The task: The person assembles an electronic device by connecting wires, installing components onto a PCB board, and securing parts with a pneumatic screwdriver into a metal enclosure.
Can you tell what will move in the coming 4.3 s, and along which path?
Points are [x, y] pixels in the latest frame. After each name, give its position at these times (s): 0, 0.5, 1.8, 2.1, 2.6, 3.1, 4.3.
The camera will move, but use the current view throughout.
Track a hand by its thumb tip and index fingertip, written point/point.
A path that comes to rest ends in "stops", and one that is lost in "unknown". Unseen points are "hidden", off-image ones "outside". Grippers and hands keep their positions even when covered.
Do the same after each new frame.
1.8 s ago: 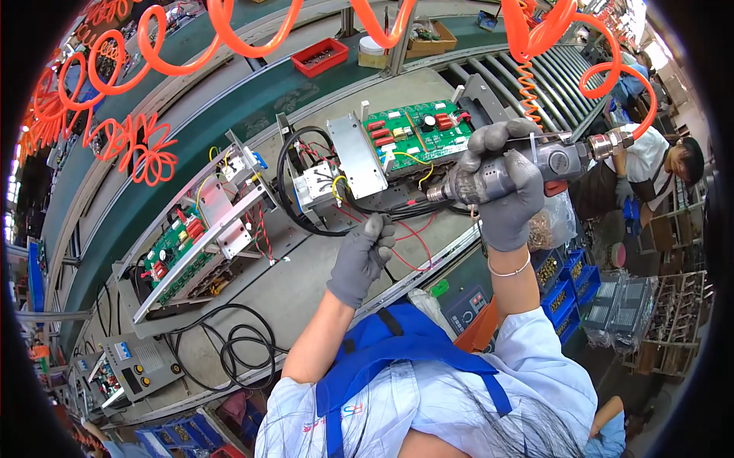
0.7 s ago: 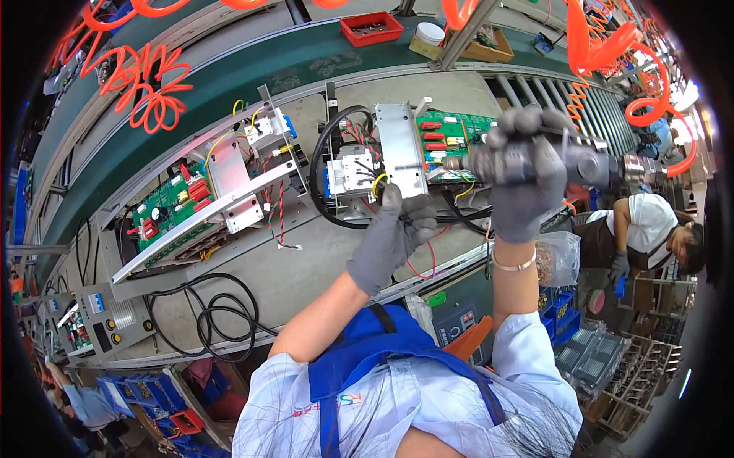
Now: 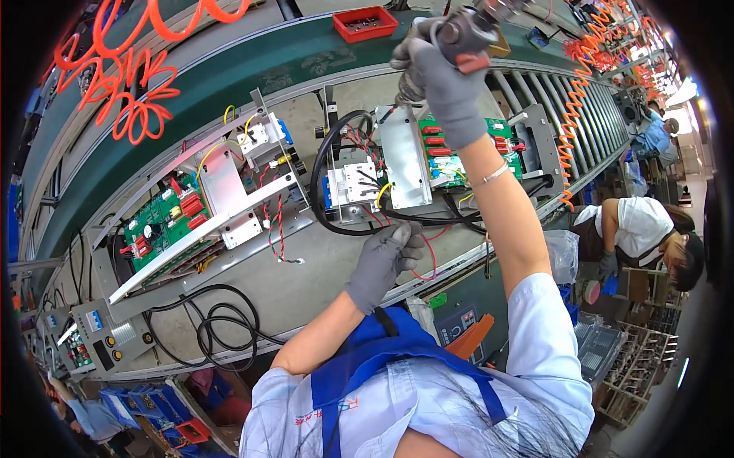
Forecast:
pneumatic screwdriver: [447, 52] [517, 91] [545, 199] [530, 187] [504, 154] [482, 130] [539, 227]
left hand: [401, 230]/[416, 229] [385, 217]/[403, 218] [411, 208]/[418, 215] [408, 199]/[414, 206] [404, 200]/[409, 204] [398, 206]/[405, 204] [387, 215]/[401, 215]
right hand: [411, 42]/[413, 27] [492, 91]/[498, 55] [533, 187]/[554, 159] [505, 174]/[525, 147] [470, 148]/[484, 123] [457, 139]/[460, 118] [542, 230]/[556, 193]

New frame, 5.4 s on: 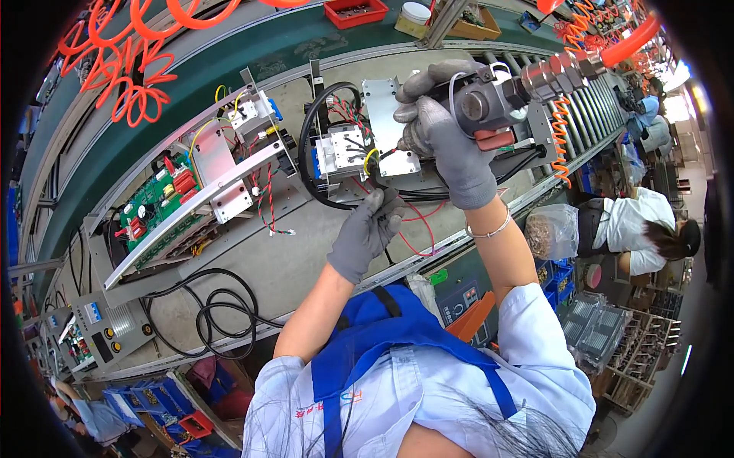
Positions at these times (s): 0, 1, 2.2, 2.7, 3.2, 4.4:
pneumatic screwdriver: [470, 109] [299, 290] [315, 259] stops
thick black cables with metal lugs: [427, 196] [427, 196] [427, 196] [427, 196] [427, 196] [460, 198]
left hand: [371, 194]/[388, 195] [330, 301]/[338, 290] [206, 380]/[197, 368] [193, 436]/[193, 428] [174, 385]/[161, 379] [443, 197]/[442, 190]
right hand: [412, 100]/[424, 79] [303, 298]/[293, 285] [272, 341]/[268, 319] [273, 345]/[264, 326] [325, 288]/[330, 269] [489, 219]/[482, 206]

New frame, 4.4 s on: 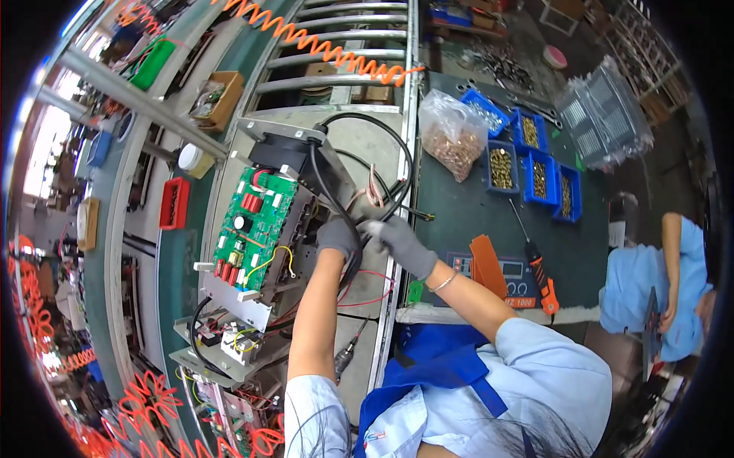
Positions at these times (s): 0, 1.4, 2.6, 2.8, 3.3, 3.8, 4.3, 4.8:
thick black cables with metal lugs: [350, 229] [298, 298] [234, 252] [223, 266] [274, 258] stops
left hand: [352, 231]/[348, 225] [314, 280]/[296, 269] [203, 253]/[218, 259] [210, 253]/[224, 260] [235, 277]/[224, 258] [240, 275]/[228, 255] [232, 288]/[225, 265] [234, 337]/[223, 324]
right hand: [371, 227]/[362, 219] [292, 314]/[271, 295] [249, 247]/[245, 231] [230, 266]/[212, 259] [251, 246]/[251, 238] [250, 244]/[253, 237] [244, 247]/[247, 241] [251, 248]/[250, 242]

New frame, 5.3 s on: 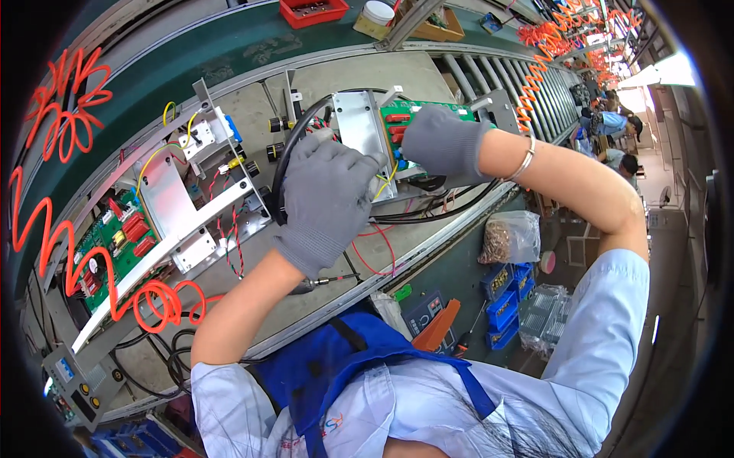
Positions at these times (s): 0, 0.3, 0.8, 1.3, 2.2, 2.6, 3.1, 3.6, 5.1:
long silver metal rail: hidden hidden hidden hidden outside outside [262, 386] [342, 271] [478, 211]
long silver metal rail: hidden hidden hidden hidden outside outside [264, 379] [339, 272] [359, 257]
thick black cables with metal lugs: [427, 182] [432, 191] [441, 186] stops
left hand: [368, 181]/[379, 163] [435, 251]/[453, 236] [477, 211]/[482, 195] [272, 337]/[266, 326] outside outside [288, 419]/[280, 401] [335, 330]/[330, 310] [345, 167]/[353, 139]
right hand: [425, 158]/[429, 155] [425, 152]/[428, 150] [457, 197]/[469, 173] [346, 319]/[338, 304] outside/[207, 455] outside [269, 397]/[262, 384] [343, 279]/[339, 268] [506, 216]/[503, 201]

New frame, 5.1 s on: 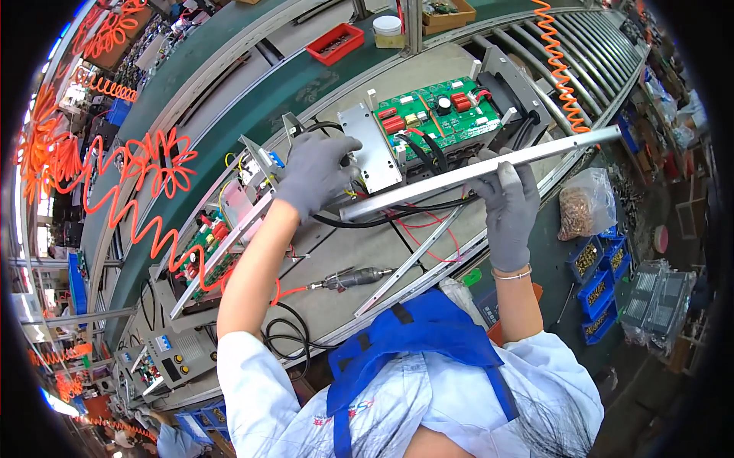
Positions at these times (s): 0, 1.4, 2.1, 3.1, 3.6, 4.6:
long silver metal rail: [482, 169] [425, 136] [411, 142] stops
left hand: [349, 164]/[351, 141] [388, 216]/[380, 203] [389, 217]/[375, 209] [230, 405]/[227, 405] [225, 405]/[224, 403] [299, 351]/[295, 310]
right hand: [506, 165]/[500, 150] [451, 129]/[447, 141] [467, 125]/[460, 119] [452, 115]/[450, 100] [198, 386]/[207, 350] [310, 347]/[299, 327]

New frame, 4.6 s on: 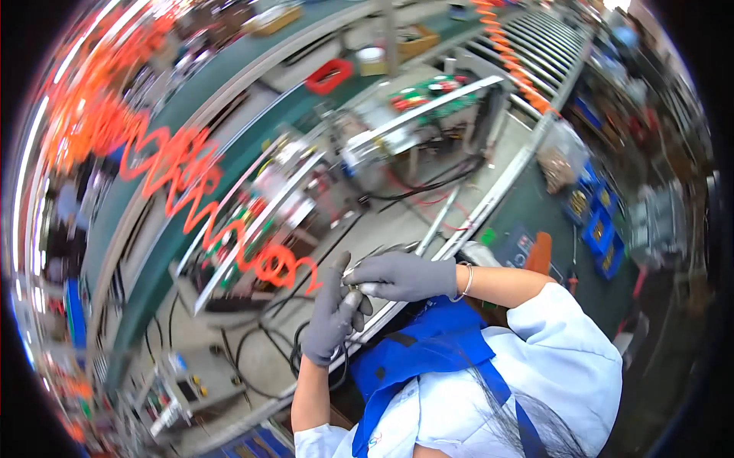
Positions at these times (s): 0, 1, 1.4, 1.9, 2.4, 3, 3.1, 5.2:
pneumatic screwdriver: [383, 259] [383, 259] [383, 259] [383, 259] [383, 259] [383, 259] [383, 259] [307, 287]
long silver metal rail: [424, 108] [467, 94] [466, 95] [458, 97] [444, 101] [438, 108] [436, 108] hidden
left hand: [358, 296]/[346, 260] [476, 98]/[480, 91] [476, 100]/[478, 92] [444, 72]/[441, 72] [452, 128]/[452, 127] [403, 132]/[404, 118] [401, 133]/[402, 120] [295, 457]/outside
right hand: [368, 293]/[352, 278] [486, 97]/[485, 99] [483, 96]/[480, 97] [487, 96]/[489, 98] [457, 147]/[464, 148] [416, 132]/[421, 137] [415, 132]/[420, 137] [316, 291]/[287, 269]

